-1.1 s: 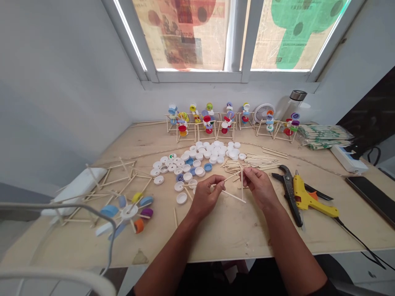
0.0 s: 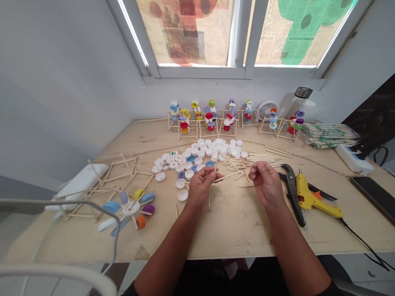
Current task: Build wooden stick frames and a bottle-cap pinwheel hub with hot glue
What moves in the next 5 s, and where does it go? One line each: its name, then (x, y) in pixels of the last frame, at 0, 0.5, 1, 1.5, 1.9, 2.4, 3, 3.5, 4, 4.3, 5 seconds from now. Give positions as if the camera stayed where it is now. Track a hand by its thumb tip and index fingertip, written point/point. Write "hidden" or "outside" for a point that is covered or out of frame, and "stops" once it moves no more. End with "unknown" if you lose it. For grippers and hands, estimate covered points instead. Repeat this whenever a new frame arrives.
wooden stick triangle frame: (221, 171) (217, 168) (219, 173) (211, 175) (196, 168) (224, 178) (231, 191) (233, 191) (233, 191) (233, 191) hidden
wooden stick triangle frame with leg: hidden hidden hidden hidden (207, 192) (207, 192) (207, 192) (207, 192) (211, 194) (212, 192) (220, 188)
left hand: (217, 173)/(215, 170) (217, 172)/(217, 172) (223, 176)/(224, 178) (222, 175)/(222, 177) (202, 166)/(203, 167) (213, 176)/(214, 179) (215, 178)/(218, 181) (201, 186)/(204, 184) (200, 185)/(204, 188) (205, 187)/(207, 188) (220, 189)/(221, 183)
right hand: (258, 163)/(256, 167) (235, 174)/(233, 178) (227, 180)/(222, 179) (226, 182)/(228, 186) (253, 170)/(255, 176) (257, 168)/(259, 174) (259, 169)/(260, 174) (255, 171)/(255, 174) (251, 173)/(250, 176) (239, 176)/(239, 179) (227, 186)/(226, 190)

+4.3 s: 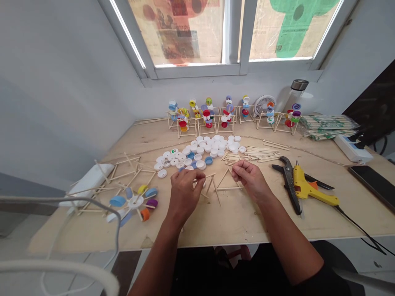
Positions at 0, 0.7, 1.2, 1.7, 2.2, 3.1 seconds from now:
wooden stick triangle frame with leg: (209, 184) (216, 180) (223, 183) (221, 183) (218, 183) (211, 189)
left hand: (202, 180)/(204, 181) (216, 180)/(217, 175) (228, 200)/(220, 173) (217, 189)/(221, 170) (216, 181)/(220, 172) (208, 188)/(216, 182)
right hand: (233, 168)/(234, 170) (223, 178)/(223, 182) (226, 176)/(224, 181) (226, 177)/(225, 182) (223, 179)/(224, 187) (232, 170)/(234, 178)

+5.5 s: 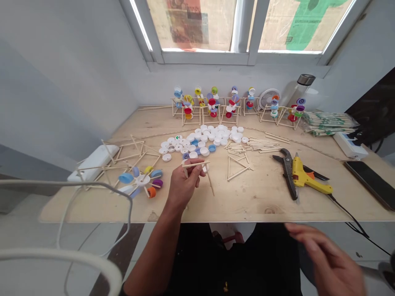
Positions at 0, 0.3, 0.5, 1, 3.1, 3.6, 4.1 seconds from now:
wooden stick triangle frame with leg: (199, 169) (203, 173) (208, 178) (201, 180) (183, 173) (175, 167) (207, 176)
left hand: (204, 166)/(205, 162) (210, 171)/(211, 166) (217, 176)/(217, 169) (213, 177)/(214, 172) (189, 166)/(188, 160) (181, 162)/(179, 157) (214, 174)/(216, 170)

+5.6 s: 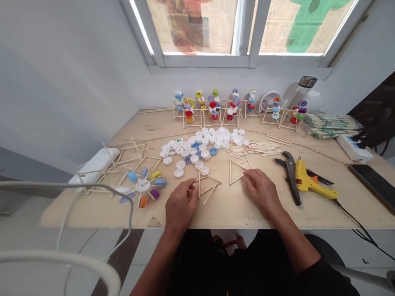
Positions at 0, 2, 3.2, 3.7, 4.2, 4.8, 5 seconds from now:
wooden stick triangle frame with leg: (207, 185) (207, 185) (207, 185) (215, 182) stops
left hand: (196, 189)/(197, 181) (155, 283)/(152, 284) (186, 186)/(187, 189) (202, 179)/(206, 172) (195, 177)/(195, 180) (194, 165)/(195, 161) (202, 168)/(203, 166)
right hand: (247, 180)/(242, 176) (250, 201)/(245, 197) (214, 176)/(213, 179) (225, 183)/(224, 185) (226, 185)/(224, 187) stops

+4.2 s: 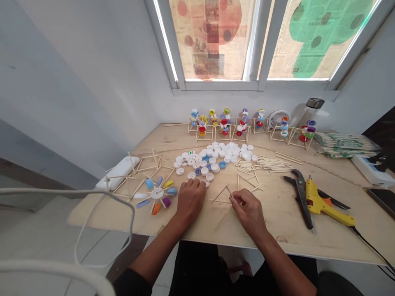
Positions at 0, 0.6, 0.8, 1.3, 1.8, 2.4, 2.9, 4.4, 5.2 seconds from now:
blue bottle cap: (222, 164) (222, 164) (222, 164) (222, 164) (222, 164) (222, 164) (222, 164) (227, 164) (204, 171)
left hand: (204, 189)/(203, 192) (204, 177)/(204, 174) (211, 180)/(212, 178) (217, 174)/(221, 167) (220, 163)/(224, 159) (194, 191)/(198, 183) (198, 186)/(205, 180) (226, 169)/(227, 172) (201, 159)/(203, 159)

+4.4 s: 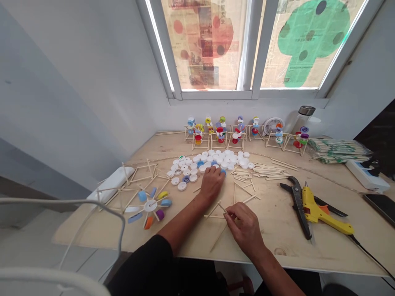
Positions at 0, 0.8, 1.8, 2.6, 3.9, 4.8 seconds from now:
blue bottle cap: (223, 173) (200, 180) (200, 179) hidden (202, 173) (200, 168)
left hand: (223, 177)/(223, 180) (197, 167)/(199, 167) (195, 181)/(197, 183) (211, 165)/(214, 168) (201, 180)/(201, 173) (195, 186)/(189, 174)

